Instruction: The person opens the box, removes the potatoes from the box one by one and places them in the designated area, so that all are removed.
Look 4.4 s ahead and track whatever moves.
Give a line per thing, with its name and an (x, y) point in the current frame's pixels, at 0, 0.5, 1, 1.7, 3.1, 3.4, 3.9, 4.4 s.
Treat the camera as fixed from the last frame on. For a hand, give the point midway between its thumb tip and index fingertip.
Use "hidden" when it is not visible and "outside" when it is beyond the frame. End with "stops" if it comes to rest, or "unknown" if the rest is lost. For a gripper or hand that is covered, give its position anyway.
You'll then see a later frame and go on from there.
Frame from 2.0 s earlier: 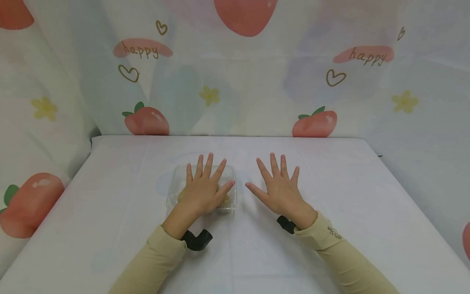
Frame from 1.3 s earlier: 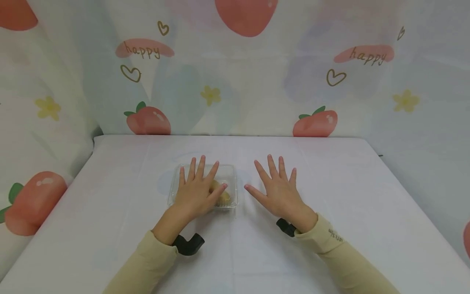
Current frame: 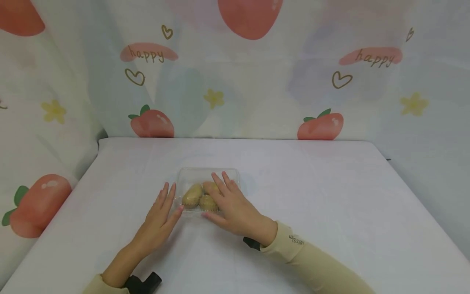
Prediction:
left hand: (187, 196) (181, 193) (177, 199) (181, 205) (183, 208) stops
right hand: (212, 199) (198, 201) (193, 201) (190, 201) (189, 200) (192, 202) (207, 202) (219, 204)

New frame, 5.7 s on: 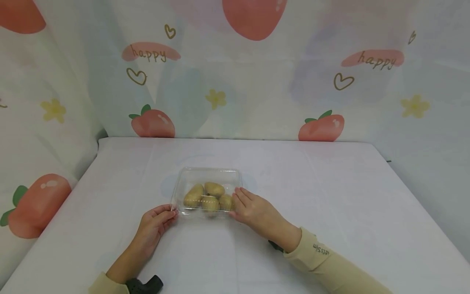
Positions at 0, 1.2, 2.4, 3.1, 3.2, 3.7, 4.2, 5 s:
clear plastic hinged box lid: (209, 186) (208, 182) (208, 149) (210, 145) (210, 144) (211, 145) (212, 150) (211, 155)
right hand: (241, 202) (243, 194) (245, 144) (244, 152) (244, 154) (244, 160) (244, 164) (245, 167)

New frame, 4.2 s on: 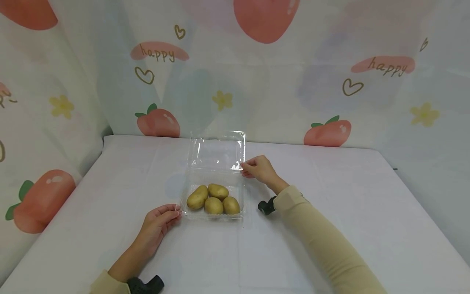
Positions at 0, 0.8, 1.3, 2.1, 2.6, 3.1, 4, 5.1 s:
right hand: (249, 167) (250, 169) (250, 168) (256, 163) (250, 168) (238, 189) (239, 204) (240, 202)

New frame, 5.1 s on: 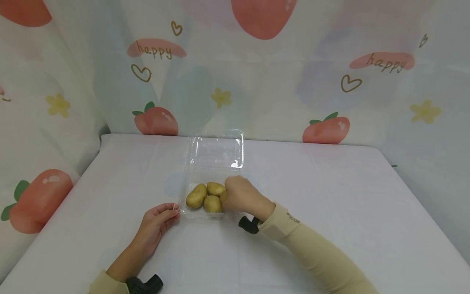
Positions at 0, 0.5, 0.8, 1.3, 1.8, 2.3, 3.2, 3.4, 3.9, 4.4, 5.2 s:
rounded yellow potato: (227, 198) (228, 194) (231, 189) (240, 181) (252, 177) (255, 176) (253, 182) (253, 182) (255, 184) stops
right hand: (239, 200) (240, 197) (237, 193) (244, 180) (258, 173) (262, 173) (261, 178) (260, 179) (264, 177) stops

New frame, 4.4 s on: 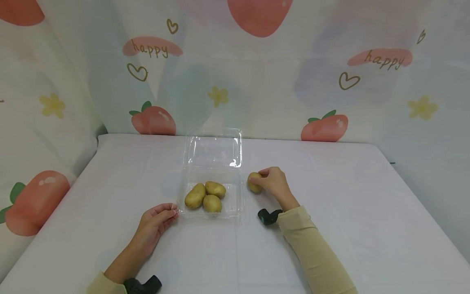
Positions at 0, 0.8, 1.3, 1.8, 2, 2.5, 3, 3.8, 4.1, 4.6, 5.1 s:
right hand: (264, 176) (265, 176) (267, 169) (251, 168) (243, 172) (233, 177) (226, 183) (224, 191) stops

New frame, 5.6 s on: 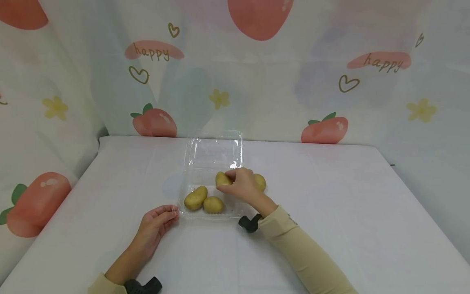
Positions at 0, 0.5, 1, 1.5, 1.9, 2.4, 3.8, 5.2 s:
oval yellow potato: (223, 181) (234, 178) (255, 174) (269, 176) (275, 178) (275, 181) stops
right hand: (228, 184) (241, 177) (262, 172) (275, 174) (282, 176) (282, 179) (281, 182) (284, 177)

